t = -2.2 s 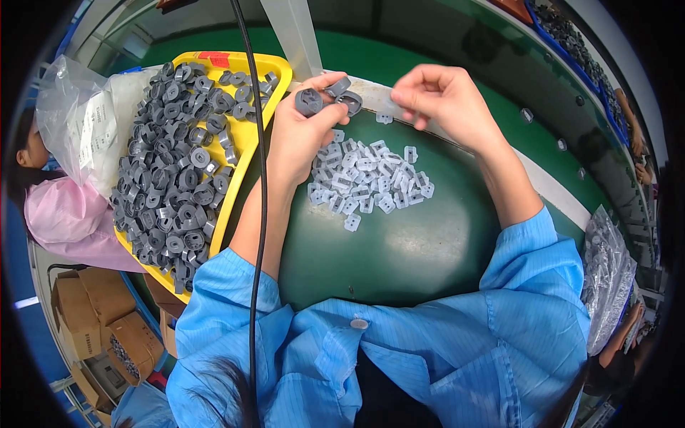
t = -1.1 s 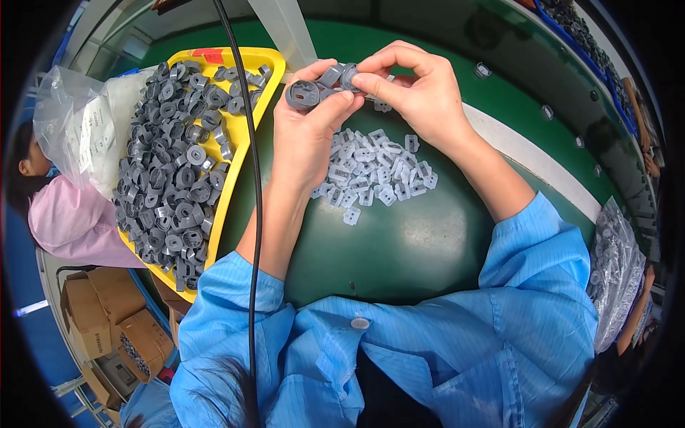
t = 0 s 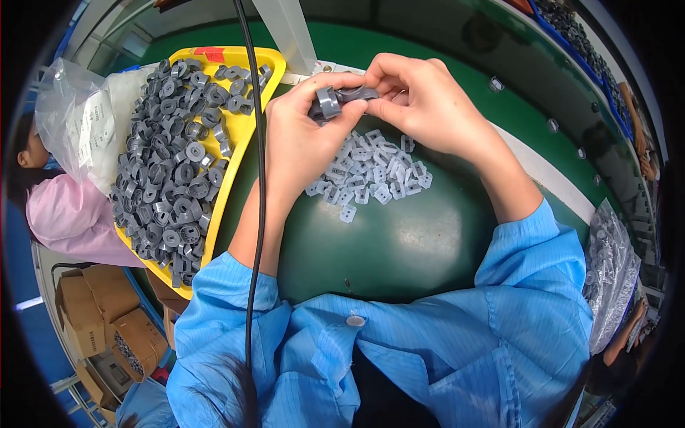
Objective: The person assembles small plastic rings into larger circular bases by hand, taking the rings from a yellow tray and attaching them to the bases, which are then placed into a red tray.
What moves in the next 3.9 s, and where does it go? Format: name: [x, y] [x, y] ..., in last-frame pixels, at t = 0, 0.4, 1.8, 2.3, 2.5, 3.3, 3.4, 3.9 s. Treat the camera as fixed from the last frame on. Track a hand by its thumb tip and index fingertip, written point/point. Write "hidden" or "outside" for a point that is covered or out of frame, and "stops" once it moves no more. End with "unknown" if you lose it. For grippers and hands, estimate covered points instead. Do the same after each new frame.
gray round plastic base: [362, 94] [388, 76] [455, 64] stops
gray round plastic base: hidden hidden [354, 93] [362, 107] [364, 110] [440, 58] stops
gray round plastic base: [326, 103] [292, 99] [330, 116] [338, 117] [342, 116] [337, 83] [352, 84] [351, 83]
gray round plastic base: hidden hidden hidden hidden hidden [320, 109] [338, 115] [327, 105]
translucent plastic insert: [378, 107] [378, 107] [356, 93] [364, 107] [363, 111] hidden hidden hidden
translucent plastic insert: [408, 143] [408, 143] [408, 143] [408, 143] [408, 143] [408, 143] [408, 143] [354, 85]
left hand: [361, 106]/[359, 85] [339, 87]/[339, 88] [356, 108]/[350, 78] [370, 121]/[367, 87] [369, 129]/[372, 95] [344, 100]/[341, 92] [345, 98]/[349, 95] [348, 100]/[350, 85]
right hand: [374, 108]/[375, 95] [396, 74]/[390, 64] [361, 100]/[367, 92] [371, 99]/[368, 96] [377, 113]/[373, 104] [428, 120]/[428, 108] [416, 152]/[416, 137] [364, 85]/[369, 81]

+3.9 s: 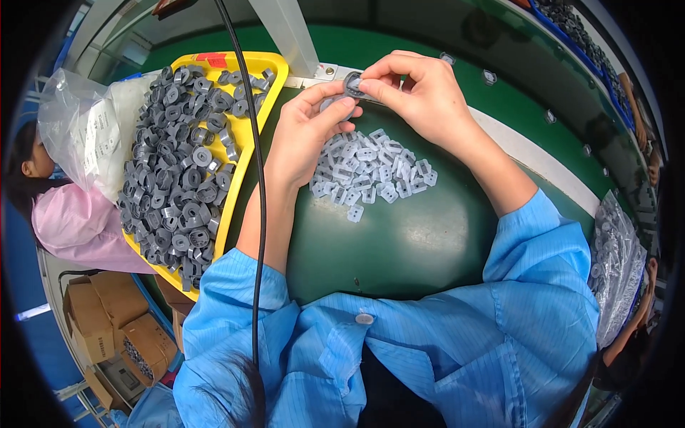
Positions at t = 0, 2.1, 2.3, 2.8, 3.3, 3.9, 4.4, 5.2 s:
gray round plastic base: [355, 85] [428, 56] [444, 50] [474, 57] stops
gray round plastic base: [332, 106] [357, 107] [371, 95] [359, 83] [328, 84] [355, 93] [353, 92] [372, 109]
gray round plastic base: hidden hidden [307, 104] [340, 91] [309, 96] [334, 105] [335, 108] [343, 121]
translucent plastic insert: hidden hidden [385, 114] [385, 114] [386, 113] [358, 87] [356, 90] [368, 110]
left hand: [352, 100]/[354, 86] [332, 96]/[346, 84] [328, 99]/[335, 89] [364, 97]/[348, 82] [344, 92]/[323, 96] [368, 104]/[347, 77] [363, 105]/[348, 81] [372, 123]/[376, 89]
right hand: [368, 86]/[372, 81] [419, 61]/[419, 54] [439, 69]/[442, 55] [417, 133]/[403, 107] [389, 114]/[374, 102] [369, 87]/[371, 88] [360, 97]/[362, 94] [374, 107]/[371, 101]

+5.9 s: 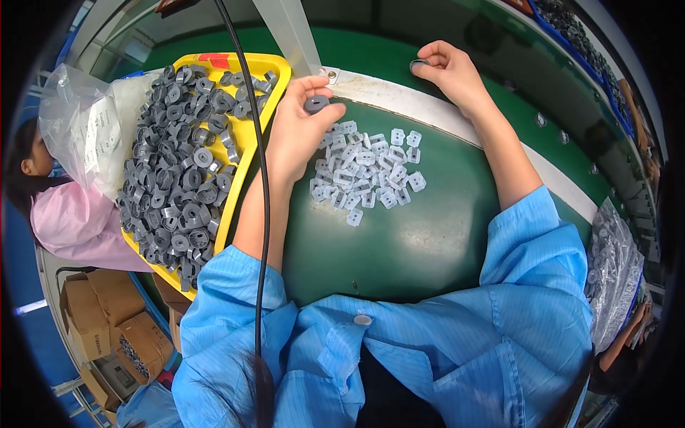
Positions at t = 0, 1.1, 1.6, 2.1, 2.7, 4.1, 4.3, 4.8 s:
gray round plastic base: [418, 66] [500, 101] stops
gray round plastic base: [317, 104] [348, 102] [362, 110] [378, 115] [395, 78] [457, 71] stops
gray round plastic base: hidden hidden hidden hidden hidden [335, 80] [349, 102] [345, 94]
bunch of gray plastic bases: hidden hidden hidden hidden hidden [314, 116] [320, 116] [335, 117]
translucent plastic insert: hidden [353, 101] [358, 108] [364, 115] [403, 80] hidden hidden hidden
translucent plastic insert: hidden hidden hidden hidden hidden hidden [389, 114] [367, 102]
left hand: [342, 100]/[329, 83] [367, 111]/[350, 89] [376, 118]/[359, 92] [366, 128]/[377, 97] [346, 109]/[358, 81] [320, 81]/[324, 71] [351, 107]/[334, 78] [326, 81]/[335, 80]
right hand: [413, 69]/[416, 60] [362, 105]/[370, 99] [364, 106]/[362, 97] [373, 113]/[373, 109] [412, 73]/[401, 66] [406, 127]/[422, 124] [394, 118]/[394, 103] [374, 107]/[377, 108]

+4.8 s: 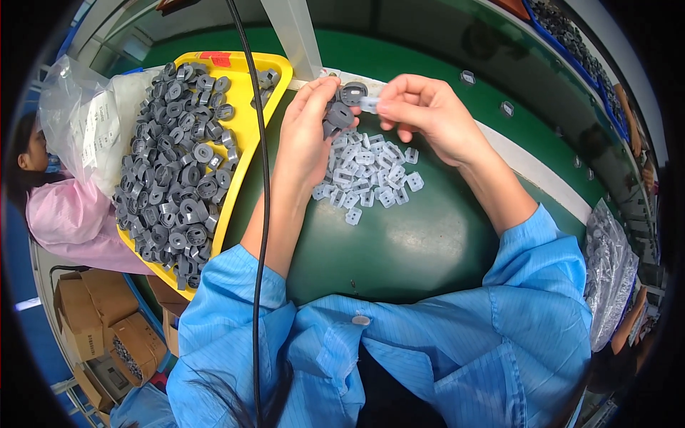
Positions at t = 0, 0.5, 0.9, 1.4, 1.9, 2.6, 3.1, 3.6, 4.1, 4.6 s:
gray round plastic base: [352, 94] [366, 89] [373, 88] [372, 108] [361, 101] [433, 68] [451, 71] stops
gray round plastic base: hidden hidden hidden [348, 102] [339, 93] [313, 94] [337, 104] [350, 111] [347, 113] [363, 111]
bunch of gray plastic bases: [337, 118] [341, 122] [349, 126] [347, 132] [345, 129] [307, 115] [322, 121] [337, 128] [336, 130] [347, 133]
translucent plastic insert: [411, 155] [411, 155] [411, 155] [411, 155] [411, 155] [411, 155] [385, 127] [354, 96] [350, 116] hidden
left hand: [330, 81]/[338, 82] [348, 89]/[355, 81] [353, 90]/[360, 80] [356, 97]/[355, 86] [343, 88]/[331, 81] [305, 80]/[315, 74] [352, 114]/[347, 85] [371, 123]/[365, 88] [368, 126]/[352, 80] [373, 128]/[348, 64]
right hand: [377, 109]/[379, 110] [373, 93]/[378, 87] [375, 81]/[368, 82] [379, 106]/[373, 99] [369, 98]/[365, 82] [430, 69]/[437, 56] [408, 138]/[409, 131] [359, 94]/[354, 93] [360, 113]/[358, 106] [362, 112]/[355, 105]

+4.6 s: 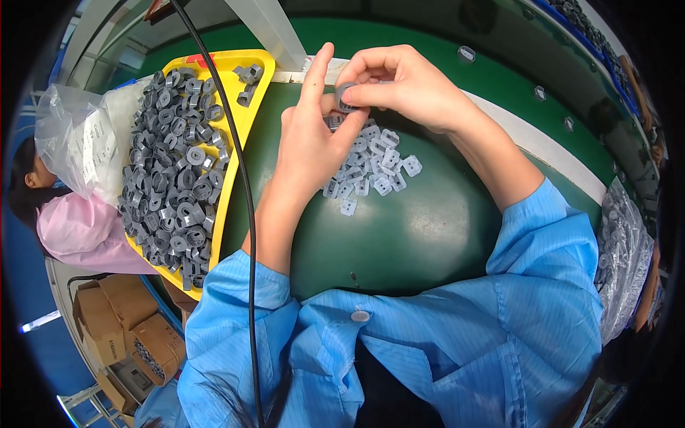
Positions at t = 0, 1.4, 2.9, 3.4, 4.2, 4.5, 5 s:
gray round plastic base: [348, 96] [455, 56] stops
gray round plastic base: hidden hidden [348, 95] [344, 94] [364, 111] [355, 97] [407, 57]
bunch of gray plastic bases: [334, 121] [297, 109] [327, 112] [328, 112] [344, 127] [329, 118] [329, 121]
translucent plastic insert: hidden hidden hidden hidden [364, 111] [356, 97] [404, 59]
left hand: [361, 114]/[327, 49] [297, 80]/[302, 72] [369, 114]/[347, 89] [364, 99]/[338, 83] [373, 120]/[365, 95] [368, 109]/[351, 82] [306, 68]/[314, 73]
right hand: [346, 98]/[339, 91] [349, 97]/[350, 84] [357, 89]/[365, 82] [351, 91]/[356, 83] [372, 110]/[365, 100] [383, 63]/[366, 61] [405, 53]/[403, 46]

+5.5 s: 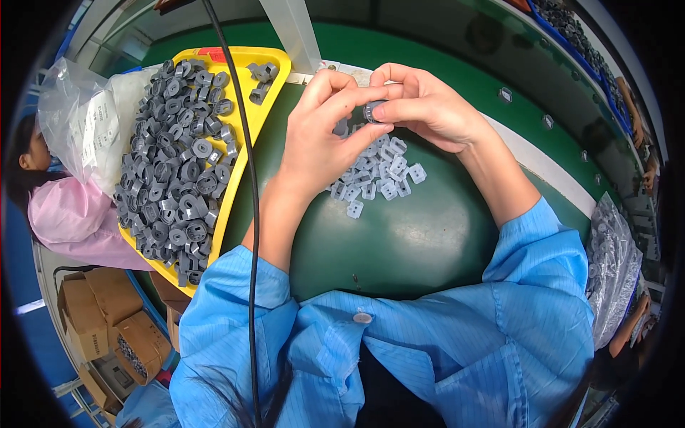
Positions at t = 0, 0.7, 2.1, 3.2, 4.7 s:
gray round plastic base: [376, 111] [439, 60] stops
gray round plastic base: hidden [290, 80] [351, 95] [364, 91] [366, 91]
bunch of gray plastic bases: [342, 127] hidden [345, 108] [354, 111] [338, 115]
left hand: [381, 127]/[384, 91] [311, 79]/[305, 62] [338, 77]/[364, 82] [348, 86]/[363, 90] [374, 108]/[369, 79]
right hand: [376, 109]/[367, 94] [369, 93]/[361, 80] [370, 80]/[362, 76] [367, 93]/[362, 78] [370, 92]/[361, 80]

